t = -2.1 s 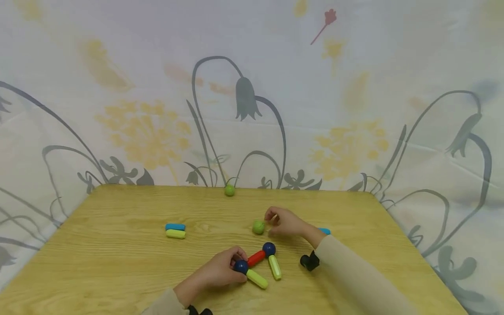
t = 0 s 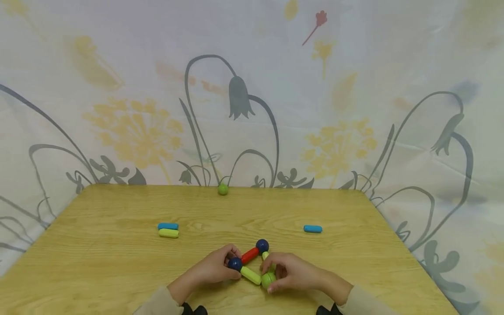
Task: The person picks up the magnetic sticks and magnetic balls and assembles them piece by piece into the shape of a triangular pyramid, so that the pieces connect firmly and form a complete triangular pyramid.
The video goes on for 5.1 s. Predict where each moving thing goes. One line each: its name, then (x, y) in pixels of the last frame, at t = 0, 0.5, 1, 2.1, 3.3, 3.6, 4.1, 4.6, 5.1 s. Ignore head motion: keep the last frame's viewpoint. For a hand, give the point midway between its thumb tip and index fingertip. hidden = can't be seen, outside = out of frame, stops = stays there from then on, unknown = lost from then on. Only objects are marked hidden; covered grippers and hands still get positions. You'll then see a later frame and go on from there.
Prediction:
blue magnetic stick: (313, 228) (313, 228) (313, 228) (313, 228) (310, 241) (302, 249) (284, 262) (271, 266) (270, 269)
left hand: (243, 266) (244, 264) (244, 264) (242, 266) (241, 273) (240, 273) (241, 273) (240, 272) (223, 256)
right hand: (267, 280) (268, 279) (268, 278) (285, 257) (306, 240) (299, 249) (283, 261) (270, 269) (270, 275)

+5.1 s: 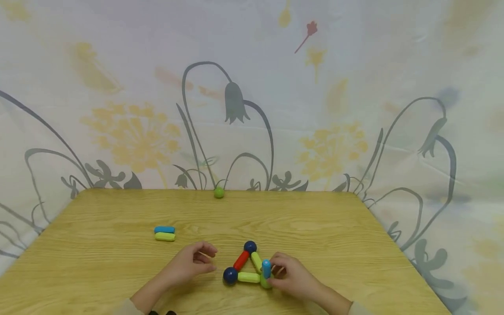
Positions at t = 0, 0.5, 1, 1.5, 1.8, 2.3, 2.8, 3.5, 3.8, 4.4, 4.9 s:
yellow-green magnetic stick: (165, 236) (165, 236) (165, 236) (168, 244) (171, 246) (201, 251) (227, 257) (239, 265) stops
left hand: (219, 258) (187, 243) (175, 236) (173, 243) (177, 244) (206, 248) (231, 253) (243, 261) (224, 254) (177, 231) (170, 223)

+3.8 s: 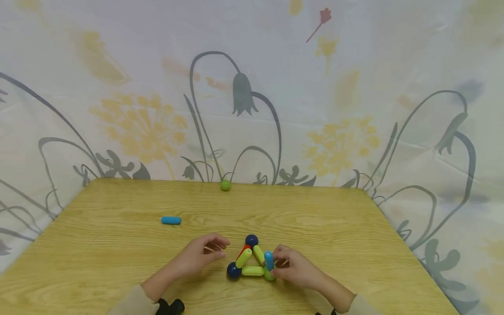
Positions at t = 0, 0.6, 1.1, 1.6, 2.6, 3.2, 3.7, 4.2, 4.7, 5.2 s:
green magnetic ball: (270, 275) (270, 275) (270, 275) (270, 275) (269, 274) (266, 269) (266, 269) (265, 262) (265, 260) (265, 258)
blue magnetic stick: (269, 261) (264, 261) (263, 260) (263, 260) (264, 262) (262, 260) (262, 259) (261, 256) stops
yellow-green magnetic stick: (243, 258) (243, 258) (243, 258) (243, 258) (242, 267) (241, 270) (243, 273) (248, 275) (252, 276) (252, 276)
blue magnetic stick: (171, 220) (171, 220) (171, 220) (171, 221) (199, 225) (228, 238) (238, 245) (238, 252) stops
magnetic frame of red and yellow sticks with navy balls: (248, 258) (248, 258) (248, 258) (248, 258) (245, 264) (241, 267) (241, 270) (243, 273) stops
left hand: (230, 246) (184, 222) (176, 214) (176, 220) (201, 224) (232, 235) (241, 242) (241, 248) (242, 250) (232, 224)
right hand: (270, 268) (267, 269) (267, 269) (267, 268) (268, 270) (265, 264) (266, 264) (263, 259) stops

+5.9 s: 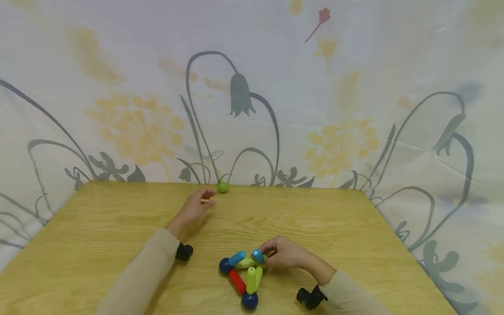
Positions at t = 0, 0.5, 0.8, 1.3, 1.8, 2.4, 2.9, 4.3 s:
green magnetic ball: (223, 187) (223, 187) (222, 187) (219, 202) (222, 220) (242, 243) (247, 253) (247, 255)
left hand: (219, 197) (224, 189) (228, 187) (225, 203) (229, 220) (249, 242) (254, 252) (258, 264)

